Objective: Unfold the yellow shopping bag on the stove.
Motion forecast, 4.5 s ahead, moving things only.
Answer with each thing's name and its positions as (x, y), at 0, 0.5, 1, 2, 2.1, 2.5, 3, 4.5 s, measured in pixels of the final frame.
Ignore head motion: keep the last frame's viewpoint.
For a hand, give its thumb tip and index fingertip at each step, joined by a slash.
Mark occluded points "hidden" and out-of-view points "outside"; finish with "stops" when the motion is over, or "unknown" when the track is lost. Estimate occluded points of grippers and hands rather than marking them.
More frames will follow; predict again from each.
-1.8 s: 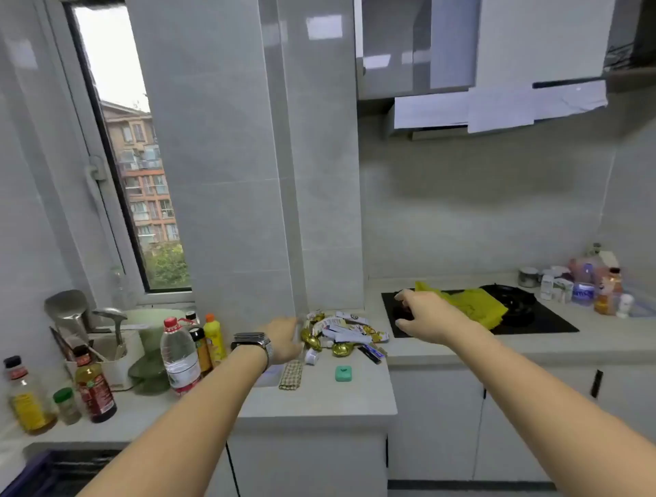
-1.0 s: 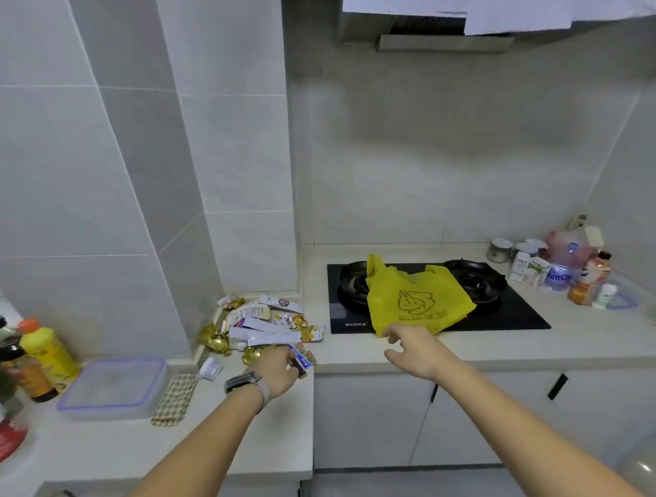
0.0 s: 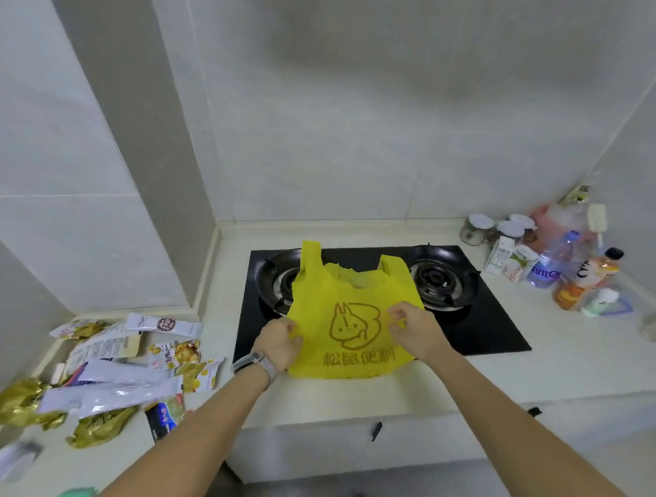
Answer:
yellow shopping bag: (352, 320) (358, 325) (367, 310) (363, 339) (361, 344) (374, 355) (374, 360) (365, 373)
left hand: (299, 337)/(294, 325) (316, 322)/(304, 318) (325, 306)/(337, 292) (348, 353)/(354, 332) (349, 357)/(351, 346) (395, 386)/(385, 396) (384, 353)/(386, 328) (331, 332)/(336, 316)
right hand: (390, 325)/(388, 314) (404, 294)/(414, 289) (420, 273)/(416, 276) (465, 326)/(468, 292) (462, 299)/(458, 270) (395, 343)/(370, 336) (368, 305)/(360, 298) (431, 346)/(405, 307)

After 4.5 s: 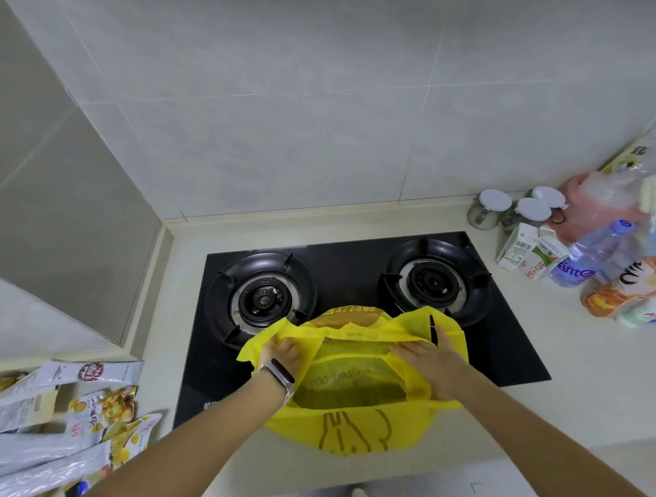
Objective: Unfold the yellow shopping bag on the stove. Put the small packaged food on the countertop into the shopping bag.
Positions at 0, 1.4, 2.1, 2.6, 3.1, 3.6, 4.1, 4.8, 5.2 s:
yellow shopping bag: (354, 379) (355, 350) stops
small blue and gold snack packet: (93, 491) (93, 491) (93, 491) (93, 491) (93, 491) (93, 491) (93, 491) (93, 491) outside
left hand: (293, 375)/(303, 348) (115, 496)/(90, 467) outside outside outside outside outside outside outside
right hand: (422, 389)/(390, 337) (199, 414)/(185, 378) outside/(98, 489) outside outside outside outside outside outside/(76, 473)

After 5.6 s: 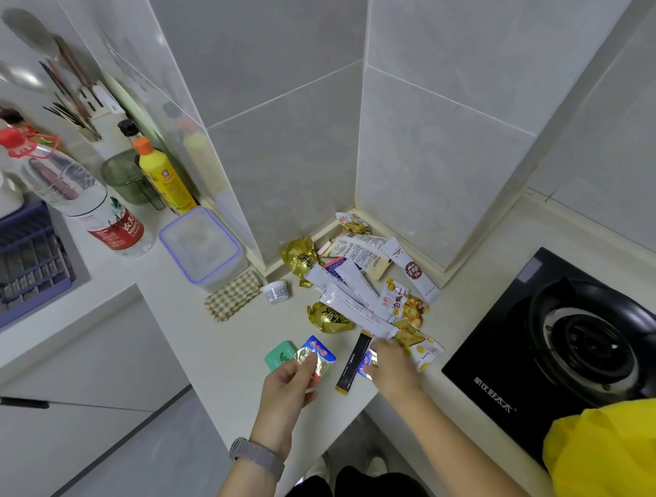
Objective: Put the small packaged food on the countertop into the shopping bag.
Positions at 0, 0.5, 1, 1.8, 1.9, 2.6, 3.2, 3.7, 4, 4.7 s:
yellow shopping bag: (605, 453) (605, 453) (605, 453) (605, 453) (605, 453) (605, 453) (605, 453) outside outside outside
small blue and gold snack packet: (316, 357) (321, 353) (363, 360) (532, 490) outside outside outside outside outside outside
small blue and gold snack packet: (367, 363) (373, 338) (384, 351) (546, 492) outside outside outside outside outside outside
left hand: (312, 353)/(324, 361) (320, 352)/(329, 354) (372, 363)/(378, 371) outside outside outside outside outside/(639, 448) outside/(648, 422) (652, 470)/(649, 424)
right hand: (369, 362)/(373, 344) (369, 335)/(368, 330) (386, 348)/(376, 340) (559, 493)/(535, 477) outside/(565, 491) outside outside outside outside outside

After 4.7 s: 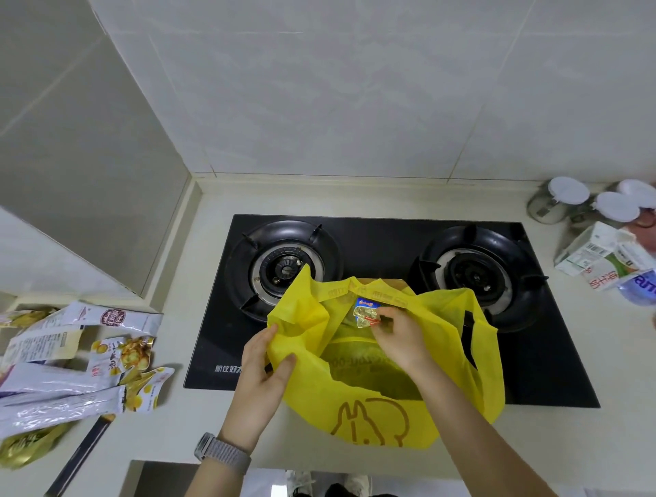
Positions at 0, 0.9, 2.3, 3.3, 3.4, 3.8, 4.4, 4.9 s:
yellow shopping bag: (381, 359) (393, 335) stops
gold and white chestnut pouch: (146, 389) (146, 389) (137, 384) (87, 404) (54, 418) (3, 474) outside outside
left hand: (291, 355)/(281, 323) (126, 444)/(122, 421) outside (41, 453)/(57, 439) (39, 435)/(65, 426) (5, 454)/(25, 444) outside outside
right hand: (371, 323)/(376, 305) (249, 399)/(247, 378) (123, 404)/(152, 362) (91, 405)/(87, 407) (50, 423)/(52, 421) (71, 418)/(72, 393) (126, 356)/(133, 338) (120, 368)/(131, 348)

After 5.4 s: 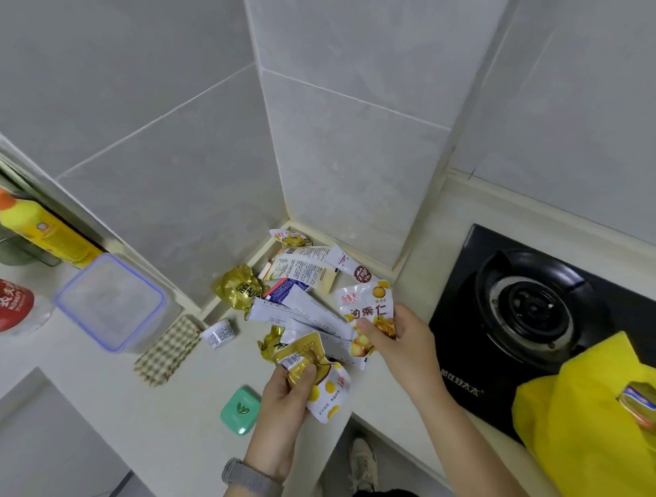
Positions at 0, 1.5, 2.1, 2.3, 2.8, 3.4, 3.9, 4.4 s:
gold and white chestnut pouch: (313, 376) (434, 471) outside outside outside (651, 436) (647, 434) outside
gold and white chestnut pouch: (367, 315) (493, 480) outside outside outside outside outside outside
left hand: (314, 365)/(319, 354) (440, 460)/(449, 442) (575, 473)/(579, 454) (610, 479)/(619, 462) (604, 457)/(619, 448) (597, 453)/(608, 441) (569, 443)/(574, 428) (455, 402)/(461, 390)
right hand: (360, 322)/(364, 317) (478, 474)/(472, 444) outside outside outside outside outside (585, 402)/(579, 379)

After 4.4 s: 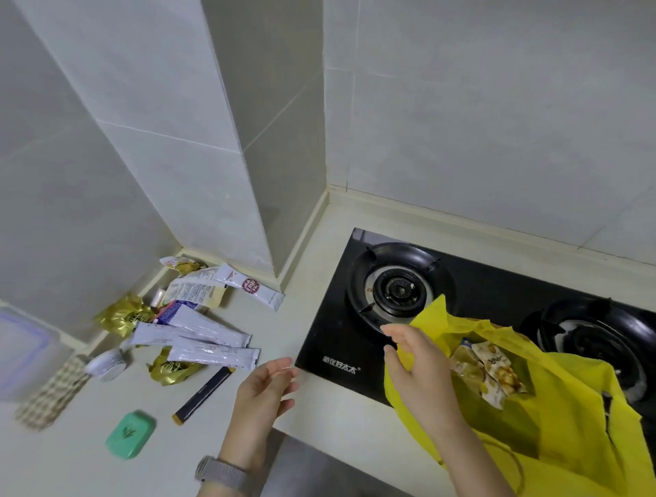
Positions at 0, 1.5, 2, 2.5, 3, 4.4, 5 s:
white stick sachet with red logo: (213, 355) (197, 352) (208, 332) (177, 362) (154, 372) (119, 376) (120, 368)
white stick sachet with red logo: (210, 327) (210, 327) (210, 327) (210, 327) (210, 327) (188, 332) (159, 345)
left hand: (287, 370)/(294, 359) (111, 403)/(116, 391) (119, 388)/(127, 376) (165, 367)/(178, 364) (154, 379)/(165, 373) (127, 378)/(145, 375) (126, 368)/(145, 362)
right hand: (386, 347)/(378, 329) (201, 363)/(202, 338) (211, 346)/(208, 338) (166, 357)/(159, 349) (181, 342)/(171, 340) (175, 338)/(166, 337) (136, 343)/(129, 345)

